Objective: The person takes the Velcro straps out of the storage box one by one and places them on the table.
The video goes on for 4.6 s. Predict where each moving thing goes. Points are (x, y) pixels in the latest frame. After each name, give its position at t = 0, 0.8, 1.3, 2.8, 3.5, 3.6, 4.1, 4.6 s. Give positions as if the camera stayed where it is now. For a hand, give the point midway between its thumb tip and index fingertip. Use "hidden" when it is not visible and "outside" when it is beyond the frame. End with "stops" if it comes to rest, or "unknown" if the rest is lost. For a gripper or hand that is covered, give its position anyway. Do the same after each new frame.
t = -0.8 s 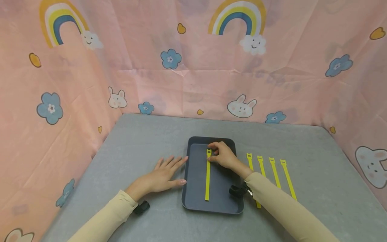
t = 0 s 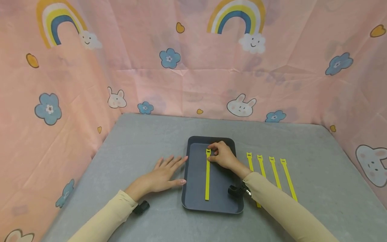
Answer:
yellow Velcro strap: (207, 175) (208, 174) (209, 174) (211, 161) (216, 157) (218, 156) (232, 152) (254, 153)
right hand: (214, 153) (213, 154) (213, 152) (217, 139) (223, 134) (226, 132) (240, 126) (264, 127)

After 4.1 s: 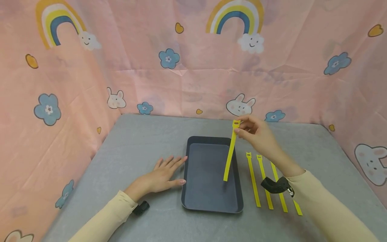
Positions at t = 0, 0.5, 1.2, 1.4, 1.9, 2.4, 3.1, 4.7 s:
yellow Velcro strap: (231, 151) (254, 152) (279, 158) (286, 160) (296, 165) (302, 167) (310, 177) (304, 188)
right hand: (239, 126) (263, 126) (288, 133) (294, 134) (304, 139) (310, 141) (311, 149) (297, 162)

